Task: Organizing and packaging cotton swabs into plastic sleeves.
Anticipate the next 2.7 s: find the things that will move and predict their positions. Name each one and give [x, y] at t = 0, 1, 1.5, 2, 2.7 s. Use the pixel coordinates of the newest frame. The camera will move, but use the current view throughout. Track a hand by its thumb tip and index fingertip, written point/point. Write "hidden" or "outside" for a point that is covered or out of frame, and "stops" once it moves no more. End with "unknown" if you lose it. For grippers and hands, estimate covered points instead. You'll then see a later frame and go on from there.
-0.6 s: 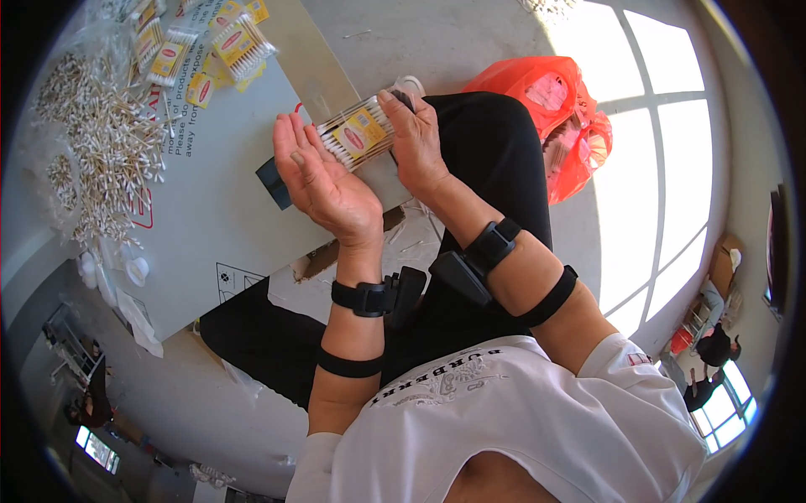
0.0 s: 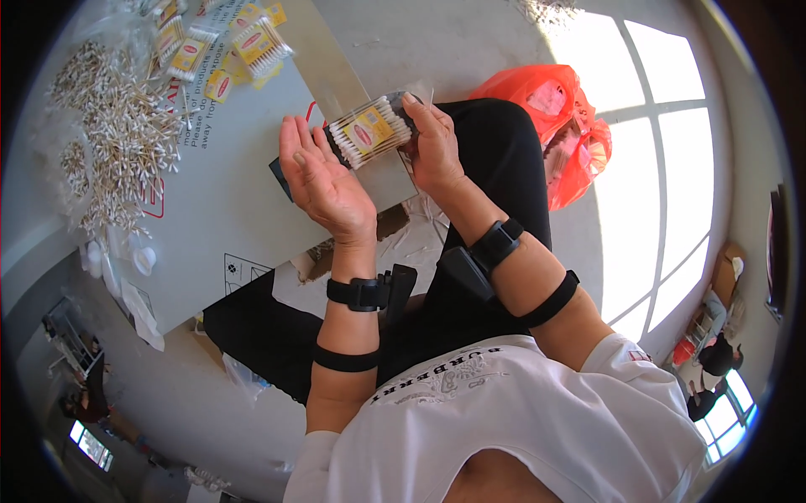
left hand: [296, 153]/[287, 119] [302, 153]/[291, 116] [263, 132]/[264, 92] [274, 118]/[277, 86] [350, 156]/[346, 161]

